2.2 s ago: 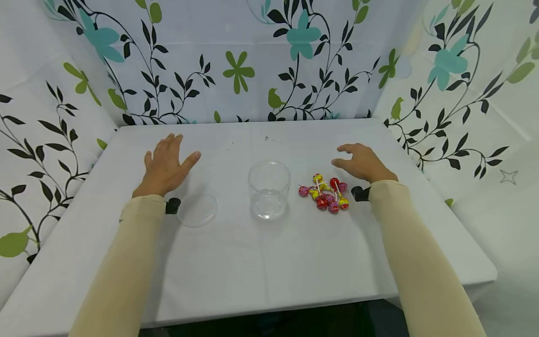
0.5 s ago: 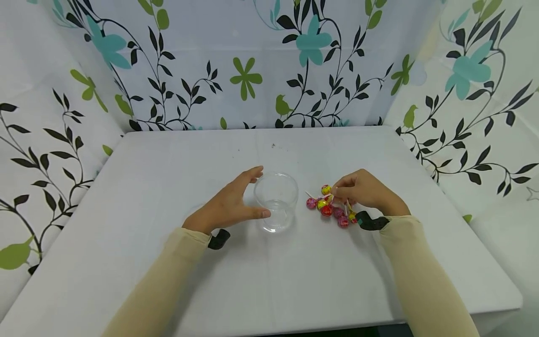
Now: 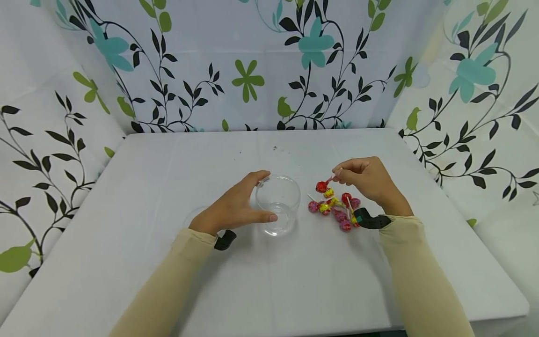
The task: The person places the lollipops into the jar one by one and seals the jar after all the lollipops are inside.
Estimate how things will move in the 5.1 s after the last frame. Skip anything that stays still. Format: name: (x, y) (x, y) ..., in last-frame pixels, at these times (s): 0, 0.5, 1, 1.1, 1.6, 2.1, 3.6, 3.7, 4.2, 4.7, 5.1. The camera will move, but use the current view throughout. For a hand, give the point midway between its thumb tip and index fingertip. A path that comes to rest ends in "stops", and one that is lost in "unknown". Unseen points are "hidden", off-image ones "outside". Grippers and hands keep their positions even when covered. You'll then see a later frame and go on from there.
red lollipop: (322, 186) (307, 172) (295, 174) (293, 177) (290, 189) (287, 199) (278, 210) stops
right hand: (329, 173) (319, 157) (305, 159) (303, 160) (295, 172) (290, 182) (325, 194) (326, 196) (324, 200) (319, 196) (319, 190)

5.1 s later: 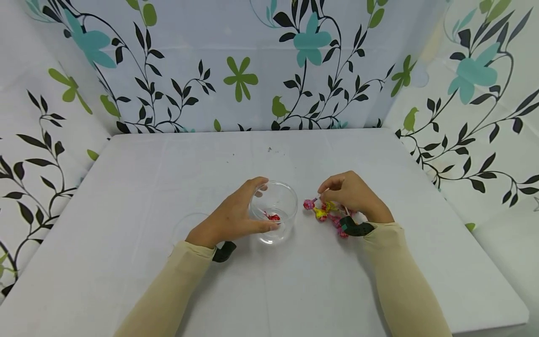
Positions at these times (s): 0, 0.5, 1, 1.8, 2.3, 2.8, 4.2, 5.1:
pink lollipop: (309, 204) (307, 187) (300, 178) (282, 192) (279, 202) (279, 205) (280, 223) (280, 223)
right hand: (316, 195) (318, 179) (313, 168) (294, 179) (285, 189) (283, 193) (308, 201) (308, 204)

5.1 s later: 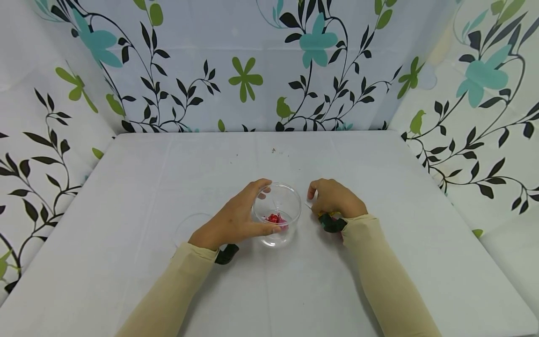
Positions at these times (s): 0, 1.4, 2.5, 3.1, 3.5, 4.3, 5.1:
yellow lollipop: hidden (307, 191) (299, 179) (284, 196) (283, 201) (288, 216) (288, 216)
right hand: (311, 206) (309, 181) (306, 170) (290, 187) (287, 191) (296, 179) (321, 190)

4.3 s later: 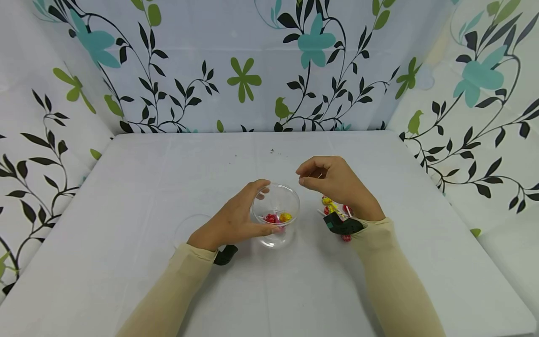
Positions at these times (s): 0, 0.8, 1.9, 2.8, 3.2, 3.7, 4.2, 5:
yellow lollipop: (327, 200) (327, 200) (324, 197) (320, 193) (316, 184) (311, 175) (303, 176) (291, 191)
right hand: (295, 179) (319, 190) (321, 197) (319, 189) (317, 180) (313, 172) (307, 171) (293, 185)

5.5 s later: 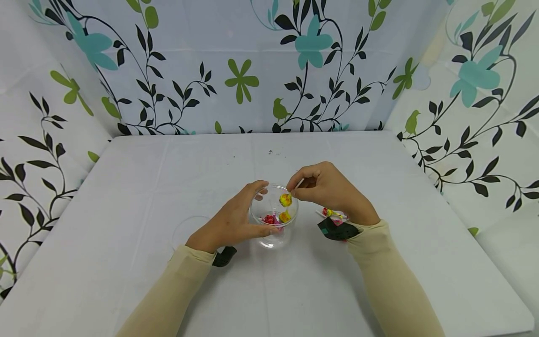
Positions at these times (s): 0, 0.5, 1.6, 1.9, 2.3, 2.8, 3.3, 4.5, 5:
yellow lollipop: (286, 199) (287, 202) (283, 239) stops
red lollipop: (347, 206) (347, 206) (347, 206) (347, 206) (349, 208) (343, 196) (338, 183) (322, 172) (311, 169)
right hand: (288, 191) (287, 193) (321, 185) (336, 193) (338, 205) (333, 192) (331, 182) (317, 171) (308, 168)

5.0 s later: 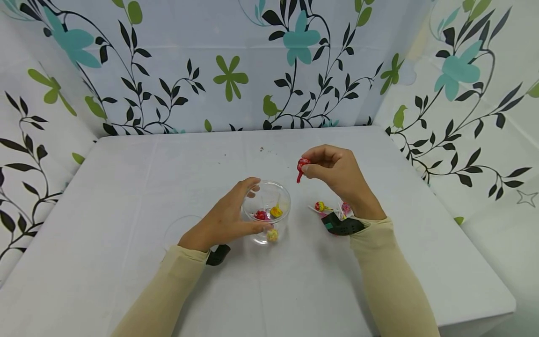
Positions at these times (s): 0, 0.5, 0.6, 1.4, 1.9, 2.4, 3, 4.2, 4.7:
red lollipop: (302, 165) (282, 178) (281, 181) (257, 235) stops
pink lollipop: (346, 208) (346, 208) (346, 208) (346, 208) (346, 208) (348, 197) (350, 184) (338, 164) (324, 162)
right hand: (299, 164) (278, 179) (276, 182) (301, 179) (336, 193) (339, 207) (342, 184) (332, 162) (318, 161)

